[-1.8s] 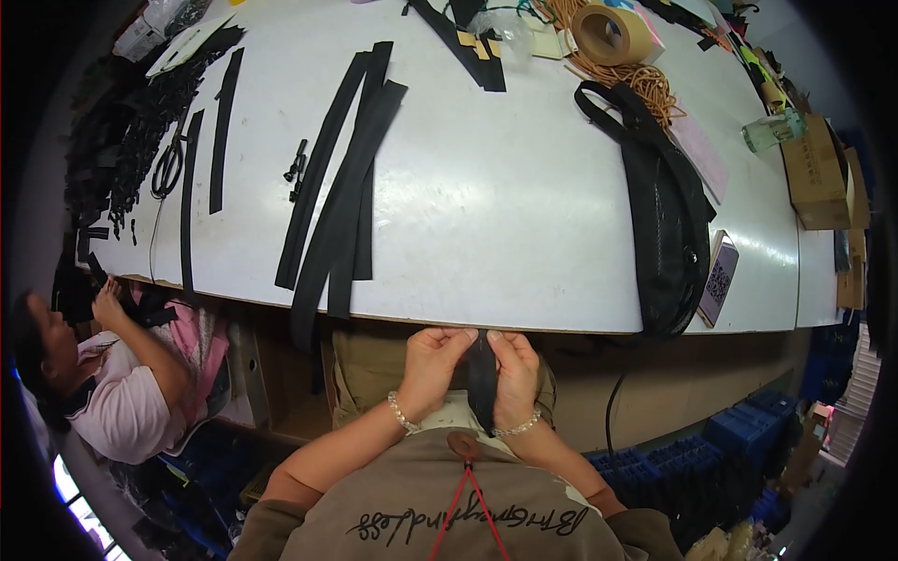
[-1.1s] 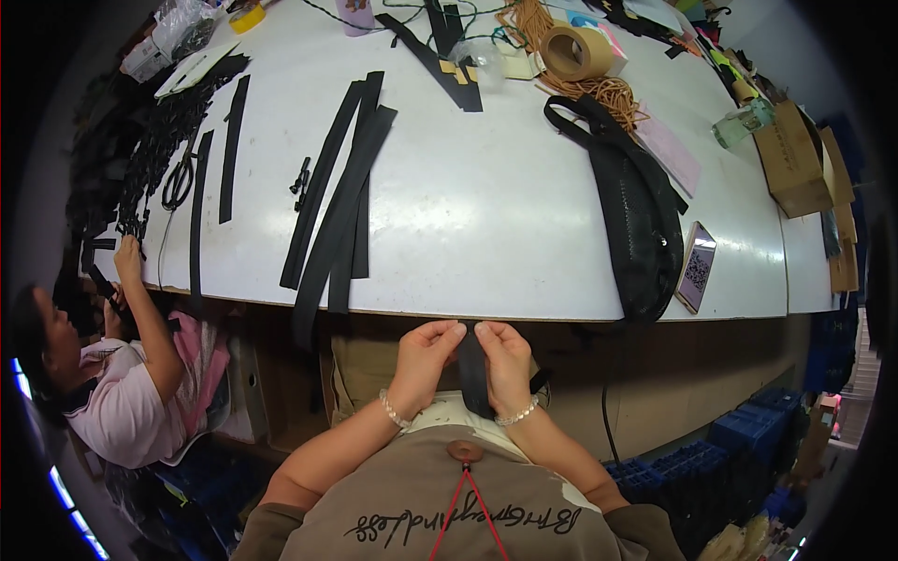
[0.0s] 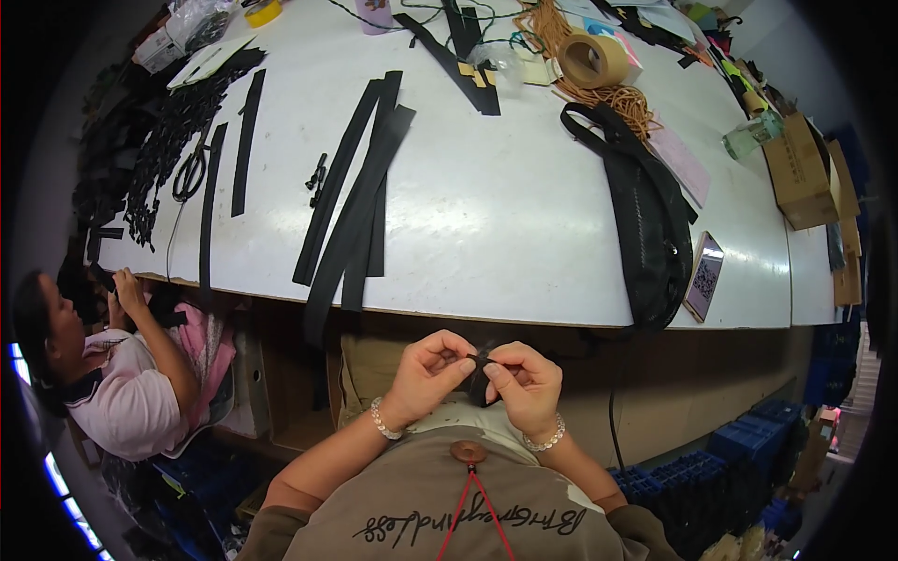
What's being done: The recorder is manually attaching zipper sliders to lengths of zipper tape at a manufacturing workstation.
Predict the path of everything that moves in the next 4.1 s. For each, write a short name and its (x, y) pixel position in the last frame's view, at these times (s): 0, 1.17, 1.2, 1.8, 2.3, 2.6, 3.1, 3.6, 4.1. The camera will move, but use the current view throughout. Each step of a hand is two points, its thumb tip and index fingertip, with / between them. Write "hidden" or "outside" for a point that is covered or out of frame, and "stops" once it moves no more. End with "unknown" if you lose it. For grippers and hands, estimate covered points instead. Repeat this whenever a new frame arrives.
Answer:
black zipper tape: (478, 383) (481, 388) (481, 388) (473, 382) (466, 362) (472, 363) stops
black zipper slider with pull tab: (483, 355) (485, 351) (485, 351) (475, 350) (473, 342) (478, 339) stops
left hand: (471, 365)/(471, 353) (476, 365)/(474, 354) (475, 365)/(473, 354) (469, 372)/(468, 364) (467, 359)/(468, 341) (471, 356)/(471, 342) (477, 355)/(477, 344) (478, 347)/(474, 332) (474, 343)/(471, 332)
right hand: (492, 369)/(493, 365) (495, 364)/(498, 359) (495, 364)/(498, 360) (498, 369)/(496, 368) (486, 353)/(488, 353) (495, 353)/(489, 354) (494, 350)/(493, 352) (496, 343)/(499, 335) (493, 343)/(495, 336)

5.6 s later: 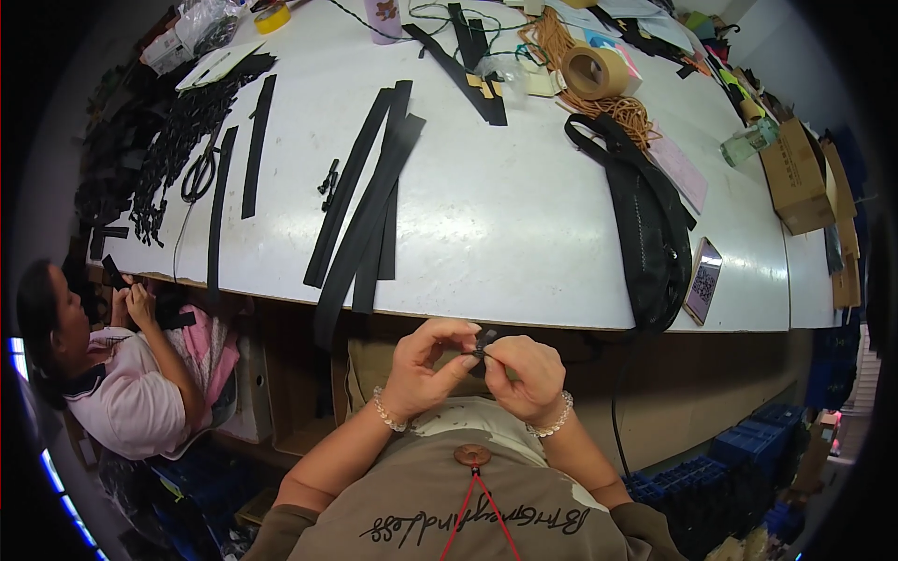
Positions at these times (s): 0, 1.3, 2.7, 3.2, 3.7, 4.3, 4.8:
left hand: (473, 357)/(471, 339) (470, 369)/(471, 354) (475, 335)/(475, 338) stops
right hand: (491, 357)/(494, 353) (485, 359)/(485, 358) (492, 338)/(491, 346) stops

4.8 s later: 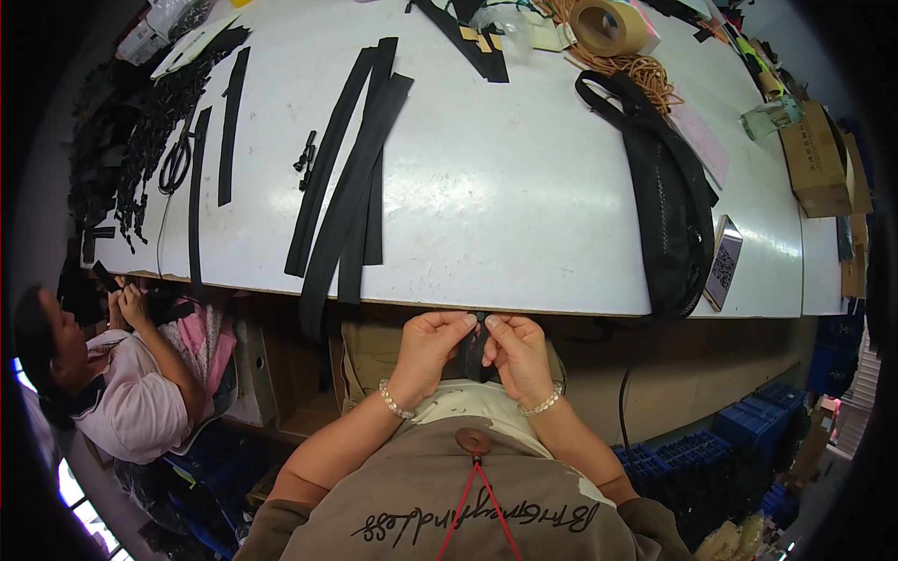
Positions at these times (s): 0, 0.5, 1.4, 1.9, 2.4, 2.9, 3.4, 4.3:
black zipper tape: (471, 355) (471, 354) (478, 376) (480, 370) (484, 373) (489, 374) (492, 377) (478, 355)
black zipper slider with pull tab: (480, 318) (480, 321) (481, 354) (483, 351) (488, 355) (492, 358) (493, 370) (488, 373)
left hand: (468, 319)/(474, 321) (473, 322)/(476, 321) (466, 365)/(463, 361) (474, 358)/(471, 348) (480, 367)/(478, 358) (482, 374)/(481, 366) (483, 384)/(483, 376) (481, 394)/(479, 384)
right hand: (494, 320)/(490, 323) (492, 322)/(488, 325) (493, 364)/(493, 358) (500, 361)/(499, 352) (499, 366)/(501, 361) (502, 377)/(504, 372) (500, 389)/(504, 387) (498, 391)/(497, 389)

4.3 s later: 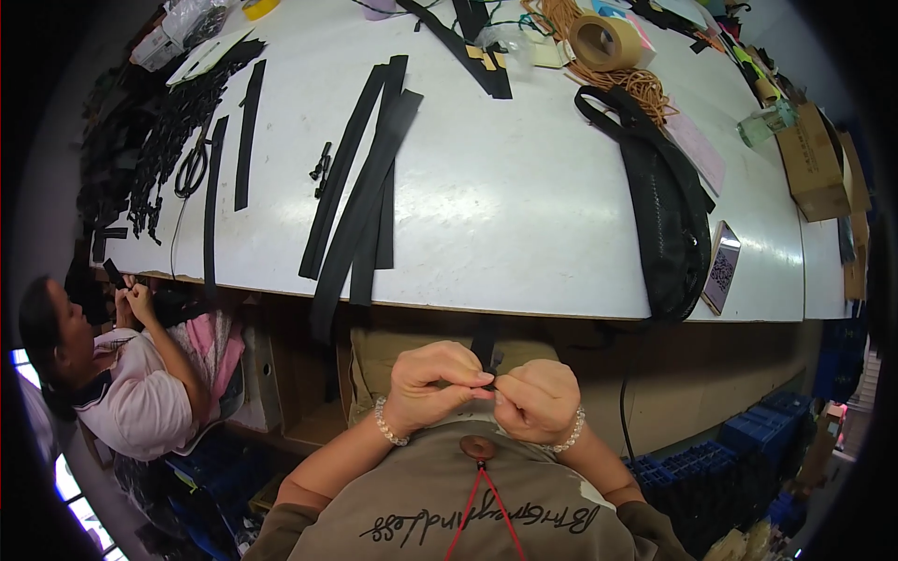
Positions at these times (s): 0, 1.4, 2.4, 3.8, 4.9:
black zipper tape: (484, 353) (497, 347) (503, 346) (487, 355) (484, 344)
black zipper slider with pull tab: (494, 370) (505, 328) (506, 327) (493, 349) (493, 367)
left hand: (486, 391)/(485, 380) (486, 344)/(489, 322) (490, 339)/(492, 333) (481, 363)/(482, 356) (489, 387)/(494, 374)
right hand: (503, 388)/(502, 385) (507, 352)/(518, 344) (517, 347)/(524, 340) (506, 368)/(513, 357) (501, 387)/(505, 383)

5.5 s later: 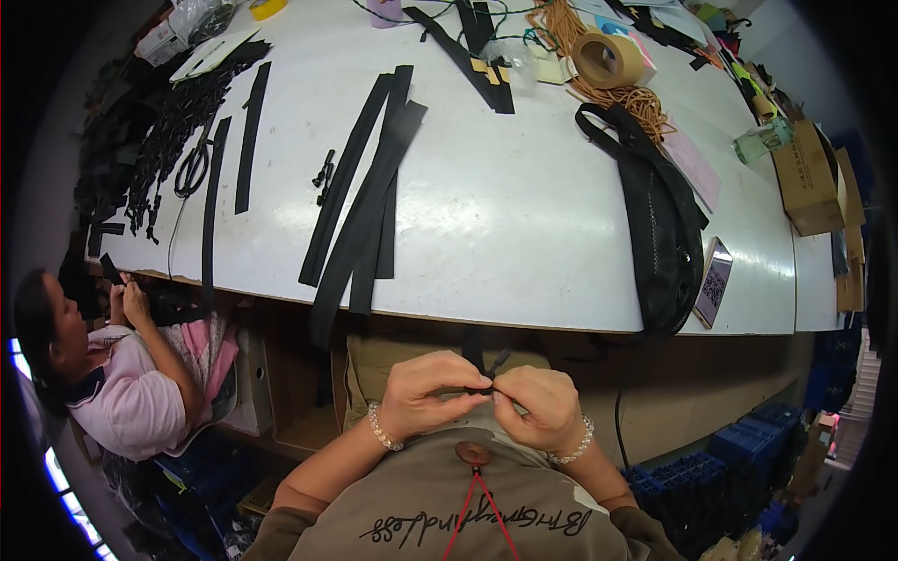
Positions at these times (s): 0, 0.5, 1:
black zipper tape: (474, 356) (480, 385) (478, 369)
black zipper slider with pull tab: (490, 376) (490, 351) (490, 332)
left hand: (483, 397)/(486, 382) (486, 366)/(488, 355) (482, 336)/(483, 336)
right hand: (502, 391)/(502, 386) (496, 366)/(496, 373) (497, 338)/(495, 344)

